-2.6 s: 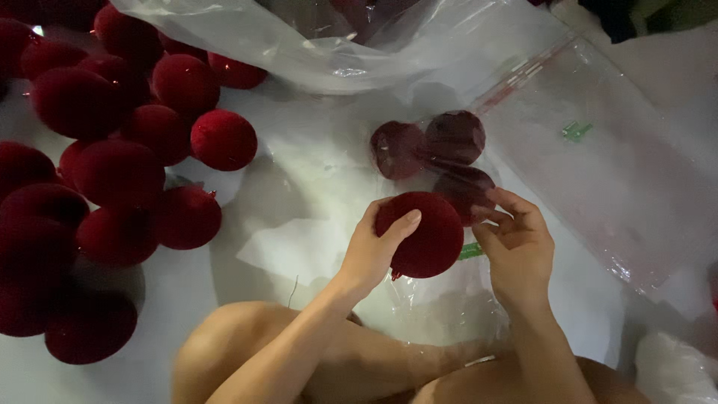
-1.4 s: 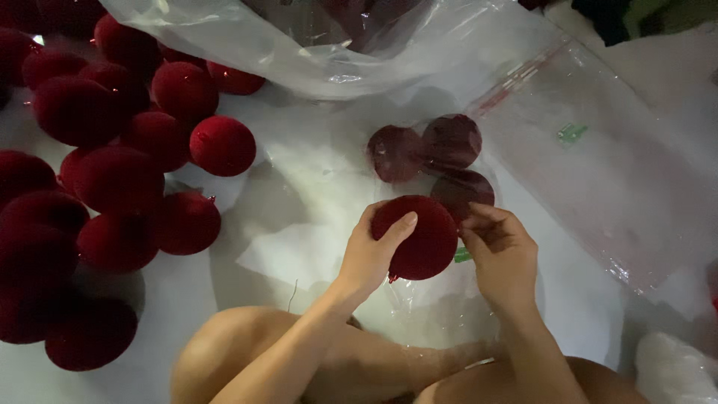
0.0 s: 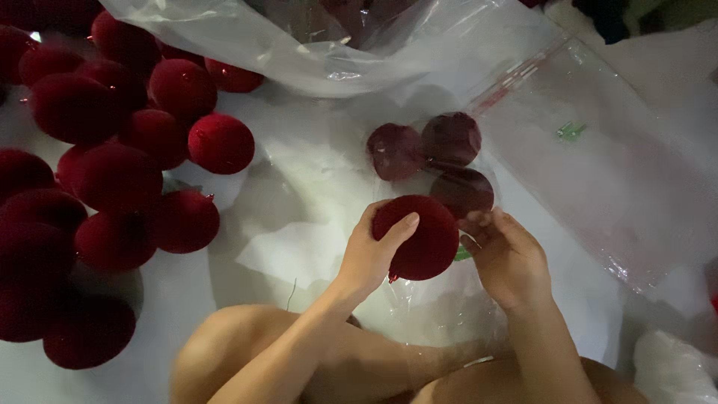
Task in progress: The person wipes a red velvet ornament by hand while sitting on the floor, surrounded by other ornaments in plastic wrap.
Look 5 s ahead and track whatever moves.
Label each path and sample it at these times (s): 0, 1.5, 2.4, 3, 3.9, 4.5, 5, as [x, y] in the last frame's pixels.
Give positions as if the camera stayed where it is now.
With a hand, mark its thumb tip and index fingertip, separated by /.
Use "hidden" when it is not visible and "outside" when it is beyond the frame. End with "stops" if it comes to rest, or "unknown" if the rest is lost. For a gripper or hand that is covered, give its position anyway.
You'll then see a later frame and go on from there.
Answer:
red velvet ball ornament: [417, 238] [442, 250] [413, 233] [424, 248] [421, 244] [419, 247] [420, 255]
left hand: [429, 217]/[406, 205] [403, 227]/[418, 248] [378, 210]/[403, 227] [392, 222]/[428, 233] [394, 219]/[409, 225] [376, 207]/[411, 232] [377, 227]/[417, 235]
right hand: [499, 211]/[486, 221] [408, 281]/[402, 250] [448, 304]/[448, 249] [430, 286]/[407, 262] [419, 277]/[427, 227] [492, 237]/[473, 201] [439, 287]/[420, 252]

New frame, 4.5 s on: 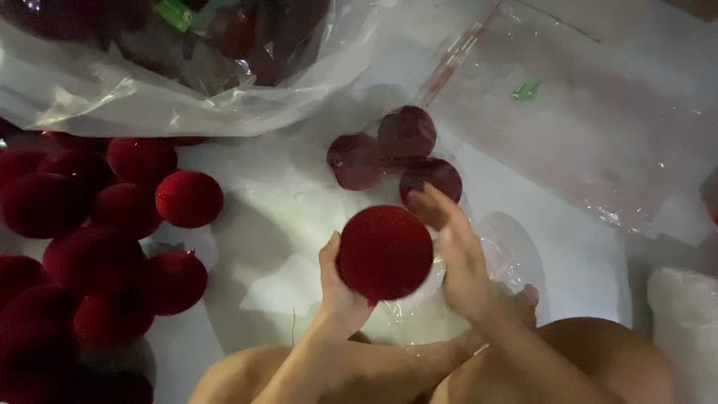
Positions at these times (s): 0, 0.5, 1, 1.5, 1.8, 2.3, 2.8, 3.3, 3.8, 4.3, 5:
red velvet ball ornament: [385, 252] [387, 260] [387, 268] [389, 273] [374, 244] [387, 266] [391, 259] [405, 270] [395, 252] [393, 253] [386, 247]
left hand: [334, 225]/[373, 240] [345, 241]/[389, 238] [347, 244]/[391, 240] [338, 227]/[380, 219] [328, 229]/[372, 220] [338, 244]/[376, 242] [368, 248]/[379, 233] [403, 297]/[387, 228] [413, 292]/[372, 211] [417, 297]/[360, 210] [409, 289]/[344, 215]
right hand: [446, 228]/[427, 194] [401, 292]/[378, 261] [444, 218]/[417, 195] [434, 222]/[395, 215] [422, 248]/[418, 196] [416, 271]/[386, 239] [444, 204]/[424, 187] [434, 228]/[395, 219] [415, 292]/[387, 244] [457, 232]/[427, 192] [391, 294]/[369, 273]

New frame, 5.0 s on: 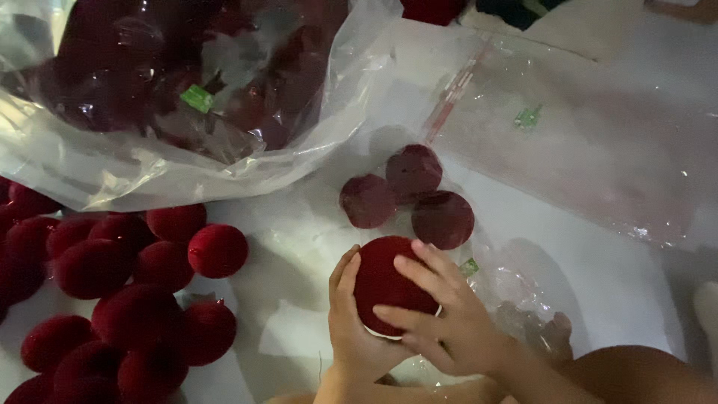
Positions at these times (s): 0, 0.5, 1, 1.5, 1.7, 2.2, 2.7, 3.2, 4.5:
red velvet ball ornament: [396, 286] [401, 287] [411, 287] [414, 286] [413, 287] [407, 288] [413, 279] stops
left hand: [423, 327]/[353, 258] [428, 317]/[367, 267] [439, 312]/[394, 279] [441, 314]/[394, 282] [444, 307]/[396, 280] [440, 319]/[371, 276] [436, 315]/[369, 266] [443, 326]/[377, 257] [443, 327]/[378, 253]
right hand: [405, 334]/[381, 314] [412, 312]/[409, 247] [426, 273]/[417, 239] [453, 260]/[422, 239] [445, 257]/[420, 238] [439, 278]/[421, 238] [412, 320]/[432, 241] [453, 262]/[435, 243] [449, 259]/[434, 243]

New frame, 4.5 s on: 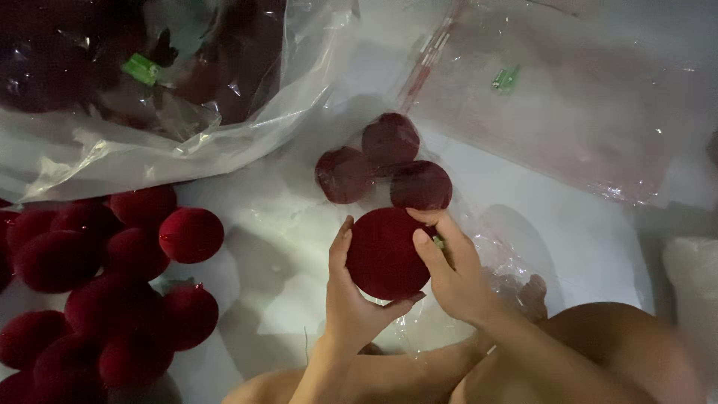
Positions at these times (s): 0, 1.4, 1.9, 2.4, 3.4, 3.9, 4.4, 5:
right hand: [421, 231]/[406, 215] [407, 260]/[399, 212] [396, 259]/[406, 219] [392, 273]/[400, 216] [400, 247]/[405, 214] [390, 262]/[406, 213] [385, 276]/[399, 212] [398, 256]/[398, 211]

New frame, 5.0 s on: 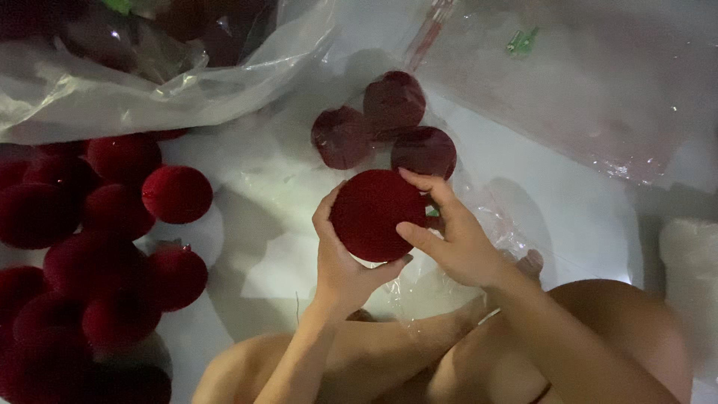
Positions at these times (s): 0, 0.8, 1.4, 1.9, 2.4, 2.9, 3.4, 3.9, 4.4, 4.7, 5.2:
right hand: [399, 226]/[401, 178] [396, 234]/[403, 180] [404, 215]/[406, 179] [415, 206]/[405, 182] [410, 223]/[408, 179] [400, 225]/[407, 177] [420, 199]/[407, 177] [412, 215]/[408, 172] [415, 213]/[407, 174] [413, 213]/[411, 175] [392, 236]/[410, 173]

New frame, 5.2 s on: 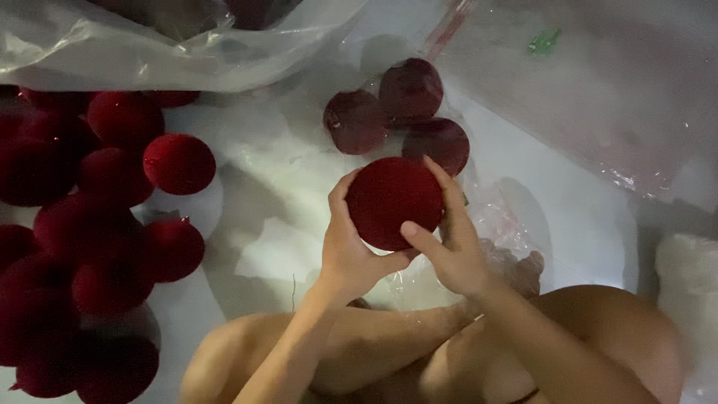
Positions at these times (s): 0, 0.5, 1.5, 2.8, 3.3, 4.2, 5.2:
right hand: [404, 224]/[427, 162] [412, 207]/[423, 161] [402, 223]/[421, 159] [395, 230]/[416, 153] [394, 237]/[414, 155] [393, 236]/[416, 156] [391, 230]/[418, 158]

